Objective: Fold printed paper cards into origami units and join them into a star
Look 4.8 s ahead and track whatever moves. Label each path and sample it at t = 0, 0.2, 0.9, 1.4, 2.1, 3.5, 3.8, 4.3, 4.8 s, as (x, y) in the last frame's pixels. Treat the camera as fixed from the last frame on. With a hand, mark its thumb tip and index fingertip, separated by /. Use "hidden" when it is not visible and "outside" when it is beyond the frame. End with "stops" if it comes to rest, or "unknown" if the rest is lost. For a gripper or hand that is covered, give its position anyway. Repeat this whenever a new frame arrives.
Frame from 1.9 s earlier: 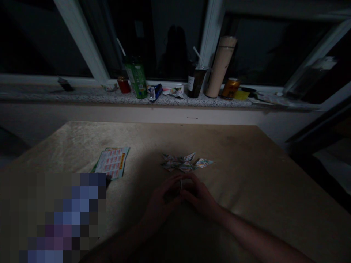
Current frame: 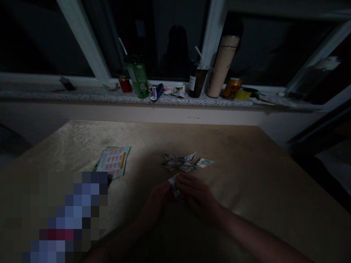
folded printed paper card: (175, 186) (173, 182) (182, 189) (184, 192) (184, 201) (185, 206) (185, 202) (180, 185) (183, 188)
left hand: (172, 183)/(179, 192) (182, 189)/(182, 188) (186, 195)/(187, 202) (187, 198)/(189, 204) (183, 192)/(184, 206) (182, 194)/(180, 211) (178, 194)/(180, 203) (184, 196)/(181, 212) (186, 198)/(183, 213)
right hand: (186, 196)/(176, 184) (186, 196)/(176, 187) (183, 187)/(185, 199) (185, 181)/(186, 190) (183, 185)/(186, 196) (182, 189)/(189, 202) (182, 188)/(185, 200) (185, 184)/(187, 199) (180, 190)/(183, 197)

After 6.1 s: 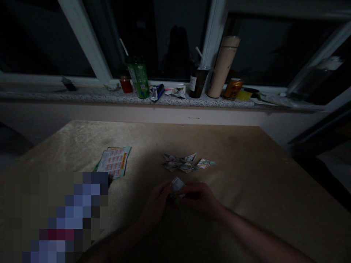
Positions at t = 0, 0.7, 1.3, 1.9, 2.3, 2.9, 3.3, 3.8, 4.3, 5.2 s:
left hand: (170, 184)/(173, 184) (176, 186)/(181, 191) (181, 195)/(178, 182) (175, 189)/(170, 191) (175, 186)/(170, 191) (177, 186)/(174, 185) (179, 189)/(180, 186) (177, 191)/(180, 191) (177, 187)/(179, 194) (176, 187)/(176, 197)
right hand: (179, 203)/(176, 196) (181, 194)/(181, 187) (185, 189)/(188, 191) (184, 190)/(185, 188) (184, 189)/(186, 190) (181, 191)/(181, 186) (185, 185)/(185, 188) (185, 186)/(186, 191) (185, 185)/(186, 189) (186, 184)/(187, 188)

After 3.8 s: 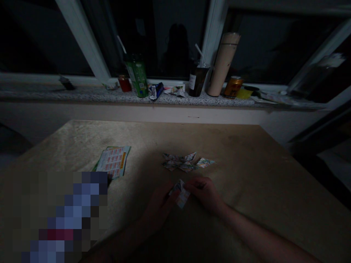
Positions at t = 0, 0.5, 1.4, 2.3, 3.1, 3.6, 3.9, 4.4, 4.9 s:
left hand: (177, 191)/(179, 190) (176, 186)/(179, 194) (176, 187)/(175, 196) (176, 190)/(179, 192) (180, 192)/(182, 200) (180, 190)/(179, 198) (179, 192)/(181, 195) (178, 188)/(179, 200) (179, 189)/(180, 200)
right hand: (184, 186)/(185, 191) (184, 185)/(186, 189) (186, 183)/(186, 187) (183, 186)/(184, 192) (182, 192)/(182, 202) (183, 188)/(188, 202) (181, 191)/(179, 201) (182, 191)/(183, 201) (183, 187)/(183, 198)

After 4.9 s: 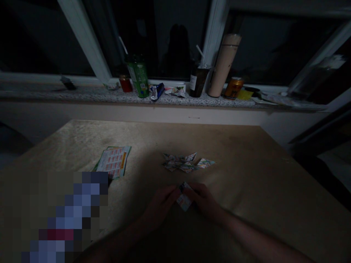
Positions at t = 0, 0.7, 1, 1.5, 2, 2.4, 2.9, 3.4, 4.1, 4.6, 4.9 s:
folded printed paper card: (185, 197) (187, 203) (187, 199) (187, 201) (186, 203) (182, 195) (182, 195) (183, 191) (180, 189) (180, 189) (179, 192)
left hand: (179, 190)/(180, 200) (181, 192)/(180, 205) (178, 191)/(176, 202) (178, 191)/(177, 201) (181, 194)/(179, 205) (175, 188)/(175, 193) (175, 185)/(175, 176) (179, 191)/(178, 187) (181, 192)/(181, 190) (177, 185)/(179, 182) (177, 184)/(179, 194)
right hand: (184, 188)/(183, 198) (185, 185)/(188, 197) (187, 183)/(189, 194) (186, 183)/(189, 194) (184, 185)/(189, 198) (184, 186)/(187, 199) (182, 193)/(185, 198) (179, 201)/(188, 201) (180, 202)/(181, 201) (188, 185)/(188, 183) (185, 191)/(181, 190)

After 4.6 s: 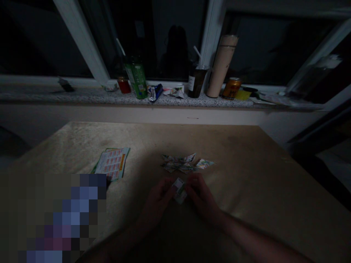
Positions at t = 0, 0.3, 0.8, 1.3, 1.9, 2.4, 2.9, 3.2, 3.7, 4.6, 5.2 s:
left hand: (175, 186)/(178, 184) (176, 185)/(178, 196) (171, 182)/(174, 191) (175, 189)/(178, 187) (178, 191)/(185, 191) (183, 196)/(183, 206) (182, 192)/(178, 210) (180, 192)/(178, 206) (179, 190)/(178, 205) (177, 186)/(174, 203) (178, 188)/(175, 203)
right hand: (187, 186)/(187, 184) (184, 192)/(180, 191) (178, 211)/(176, 194) (178, 208)/(178, 205) (181, 197)/(187, 191) (183, 191)/(185, 189) (183, 191)/(181, 191) (183, 187)/(185, 197) (184, 187)/(185, 197) (182, 191)/(190, 198) (185, 187)/(188, 199)

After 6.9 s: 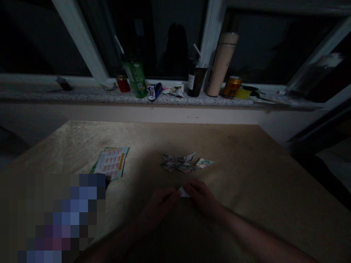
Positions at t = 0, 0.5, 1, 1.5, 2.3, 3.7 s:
folded printed paper card: (184, 193) (183, 193) (184, 194) (183, 194) (177, 184) (176, 189)
left hand: (180, 192)/(174, 206) (176, 192)/(171, 204) (177, 194)/(172, 205) (181, 195)/(178, 208) (171, 182)/(173, 200) (179, 194)/(176, 185)
right hand: (184, 185)/(185, 195) (184, 185)/(187, 195) (184, 187)/(187, 193) (183, 187)/(186, 193) (182, 189)/(188, 199) (182, 194)/(179, 185)

